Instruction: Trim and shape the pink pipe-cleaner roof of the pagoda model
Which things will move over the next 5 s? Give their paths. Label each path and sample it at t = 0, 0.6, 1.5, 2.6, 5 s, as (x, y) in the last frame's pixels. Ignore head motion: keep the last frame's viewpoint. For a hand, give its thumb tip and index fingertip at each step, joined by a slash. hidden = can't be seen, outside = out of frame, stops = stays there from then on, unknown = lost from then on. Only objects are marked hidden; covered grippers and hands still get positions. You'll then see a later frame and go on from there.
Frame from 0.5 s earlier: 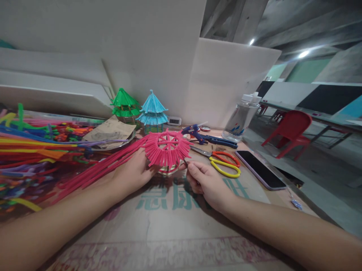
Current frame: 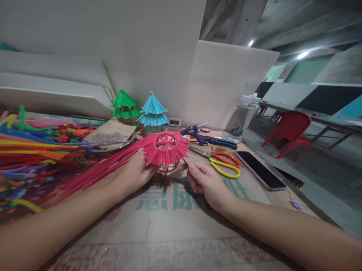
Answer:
left hand: (160, 162)/(164, 150) (160, 163)/(166, 152) (161, 163)/(165, 153) (161, 164)/(163, 156) (158, 160)/(159, 157)
right hand: (186, 163)/(181, 171) (186, 162)/(182, 173) (186, 163)/(183, 173) (187, 163)/(185, 173) (182, 169)/(182, 174)

